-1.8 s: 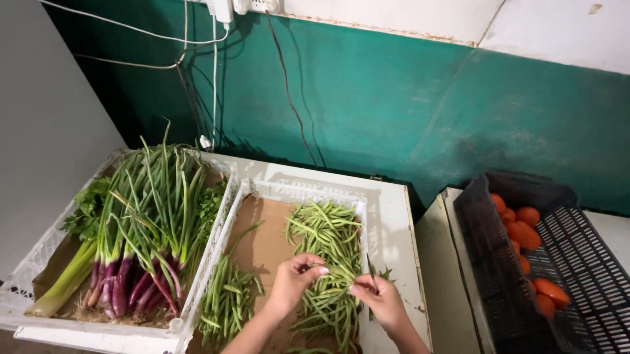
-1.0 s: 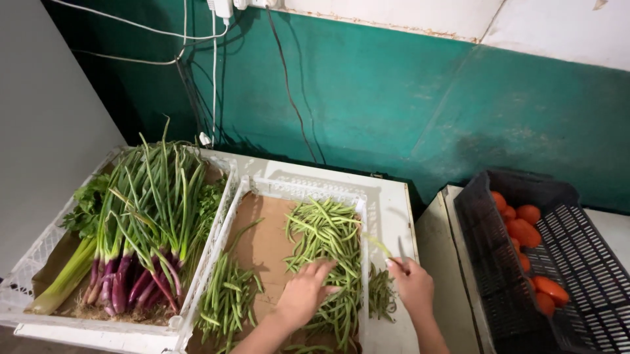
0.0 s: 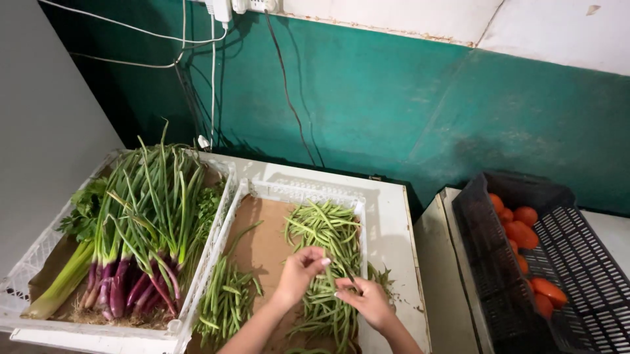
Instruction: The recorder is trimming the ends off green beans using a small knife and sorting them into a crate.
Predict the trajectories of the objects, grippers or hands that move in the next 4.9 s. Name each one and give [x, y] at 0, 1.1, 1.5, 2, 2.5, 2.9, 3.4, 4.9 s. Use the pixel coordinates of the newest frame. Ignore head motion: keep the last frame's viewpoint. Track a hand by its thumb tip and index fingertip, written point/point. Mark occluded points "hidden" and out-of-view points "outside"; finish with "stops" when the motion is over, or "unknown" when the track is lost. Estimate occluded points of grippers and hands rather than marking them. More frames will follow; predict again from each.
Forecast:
small red-handled knife: [354, 285] [354, 275] [355, 272] [342, 285] [391, 282] [390, 282] [394, 284] [335, 317]
green bean: [333, 270] [315, 260] [321, 264] [291, 249] [269, 248] hidden hidden hidden
left hand: [328, 262]/[328, 258] [303, 249]/[307, 256] [308, 254]/[312, 260] [293, 246]/[297, 250] [270, 254]/[270, 239] [251, 263]/[244, 239] [276, 268]/[275, 264] [303, 346]/[301, 338]
right hand: [339, 292]/[337, 283] [332, 304]/[347, 277] [350, 280]/[351, 282] [347, 292]/[347, 308] [384, 285]/[392, 289] [385, 292]/[390, 289] [391, 282]/[395, 289] [334, 328]/[339, 326]

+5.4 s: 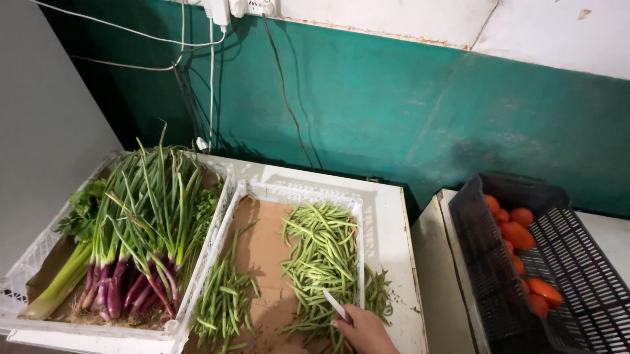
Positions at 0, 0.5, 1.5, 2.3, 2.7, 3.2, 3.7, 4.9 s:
small red-handled knife: [342, 311] [357, 287] [374, 240] [350, 249] [351, 249] [368, 276] [385, 274] [360, 257]
green bean: hidden hidden [342, 248] [334, 258] [336, 265] [291, 258] [237, 236] hidden
right hand: [335, 323]/[345, 319] [351, 300]/[360, 303] [362, 243]/[366, 236] [344, 256]/[343, 261] [352, 254]/[352, 272] [365, 258]/[366, 277] [382, 273]/[387, 289] [350, 263]/[348, 250]

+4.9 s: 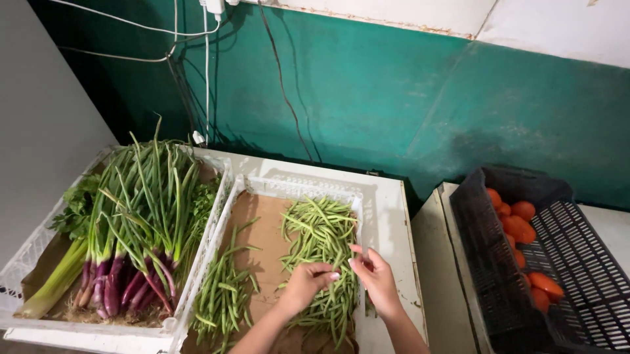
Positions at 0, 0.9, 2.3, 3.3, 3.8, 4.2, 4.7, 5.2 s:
small red-handled knife: [362, 256] [356, 250] [389, 270] [391, 271] [363, 277] [354, 270] [350, 268] [344, 274]
green bean: [331, 270] [338, 266] [248, 228] hidden hidden hidden hidden hidden
green bean: hidden hidden hidden [311, 282] [324, 257] [325, 261] [323, 260] [318, 255]
left hand: [334, 275]/[336, 273] [338, 281]/[331, 272] [248, 241]/[243, 239] [322, 285]/[312, 280] [321, 253]/[329, 253] [324, 257]/[332, 257] [322, 258]/[330, 258] [321, 253]/[326, 255]
right hand: [351, 262]/[350, 249] [354, 255]/[360, 268] [380, 280]/[389, 274] [379, 275]/[389, 279] [347, 282]/[357, 280] [349, 277]/[355, 277] [349, 278]/[351, 280] [345, 284]/[346, 287]

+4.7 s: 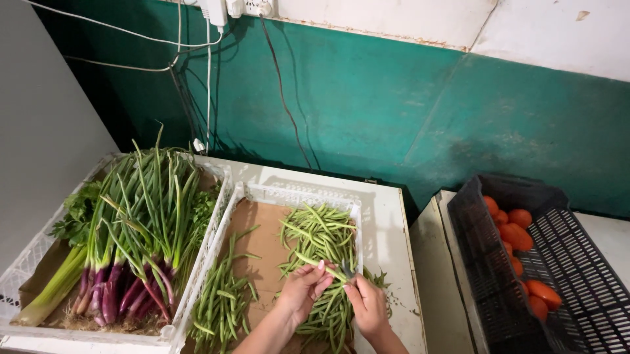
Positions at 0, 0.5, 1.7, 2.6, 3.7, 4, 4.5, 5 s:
small red-handled knife: [348, 274] [342, 280] [390, 289] [388, 277] [386, 254] [381, 290] [357, 274] [348, 266]
green bean: [321, 266] [317, 261] [241, 247] hidden hidden hidden hidden hidden
green bean: hidden hidden hidden hidden hidden [358, 278] [338, 274] [336, 275]
left hand: [321, 264]/[328, 265] [319, 259]/[325, 261] [235, 251]/[234, 246] [241, 276]/[242, 262] [318, 303]/[316, 300] [352, 296]/[349, 280] [332, 276]/[337, 264] [323, 284]/[334, 268]
right hand: [348, 284]/[349, 286] [344, 290]/[344, 293] [385, 287]/[393, 297] [382, 284]/[390, 288] [376, 254]/[379, 259] [388, 268]/[380, 270] [348, 278]/[357, 282] [345, 275]/[353, 283]

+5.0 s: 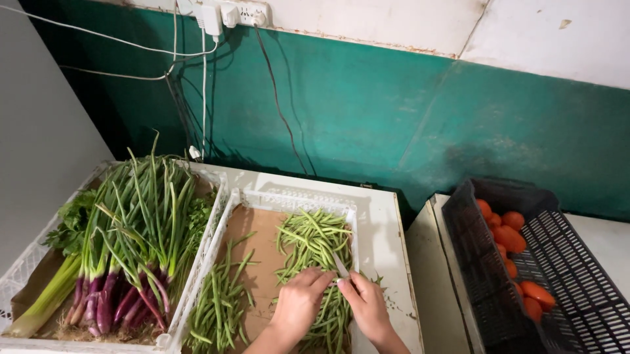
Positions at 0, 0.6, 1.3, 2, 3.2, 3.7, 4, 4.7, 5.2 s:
small red-handled knife: [344, 270] [368, 272] [387, 290] [381, 286] [361, 270] [352, 284] [344, 291] [332, 291] [336, 290]
green bean: [332, 280] [305, 262] [247, 255] hidden hidden hidden hidden hidden hidden
green bean: hidden hidden hidden hidden [314, 272] [321, 277] [319, 280] [324, 286] [329, 292]
left hand: [319, 289]/[330, 273] [305, 270]/[310, 259] [254, 279]/[248, 258] [237, 281]/[239, 269] [304, 262]/[309, 263] [320, 271]/[325, 265] [323, 276]/[325, 273] [320, 275]/[319, 282] [321, 277]/[326, 279]
right hand: [341, 280]/[349, 288] [363, 272]/[365, 291] [380, 288]/[389, 296] [374, 291]/[383, 296] [357, 279]/[355, 284] [339, 286]/[336, 288] [332, 294]/[329, 292] stops

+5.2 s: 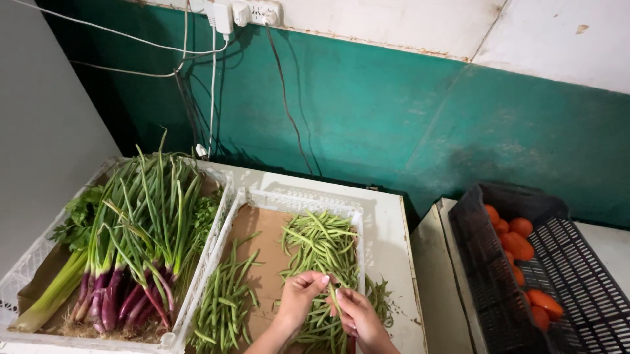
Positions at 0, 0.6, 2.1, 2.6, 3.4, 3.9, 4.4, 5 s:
small red-handled knife: [340, 292] [336, 294] [354, 282] [354, 273] [368, 269] [385, 273] [342, 287] [351, 285]
green bean: [333, 294] [328, 291] [341, 294] [338, 291] [307, 266] [310, 272] [319, 281] [233, 259]
left hand: [325, 279]/[330, 281] [331, 290]/[330, 296] [344, 300]/[350, 301] [339, 296]/[334, 296] [311, 273]/[305, 266] [311, 269]/[317, 267] [311, 269]/[322, 272] [232, 281]/[230, 274]
right hand: [341, 294]/[333, 299] [337, 299]/[331, 304] [345, 283]/[345, 289] [350, 281]/[350, 285] [365, 276]/[363, 291] [372, 284]/[385, 274] [333, 300]/[336, 298] [343, 296]/[339, 294]

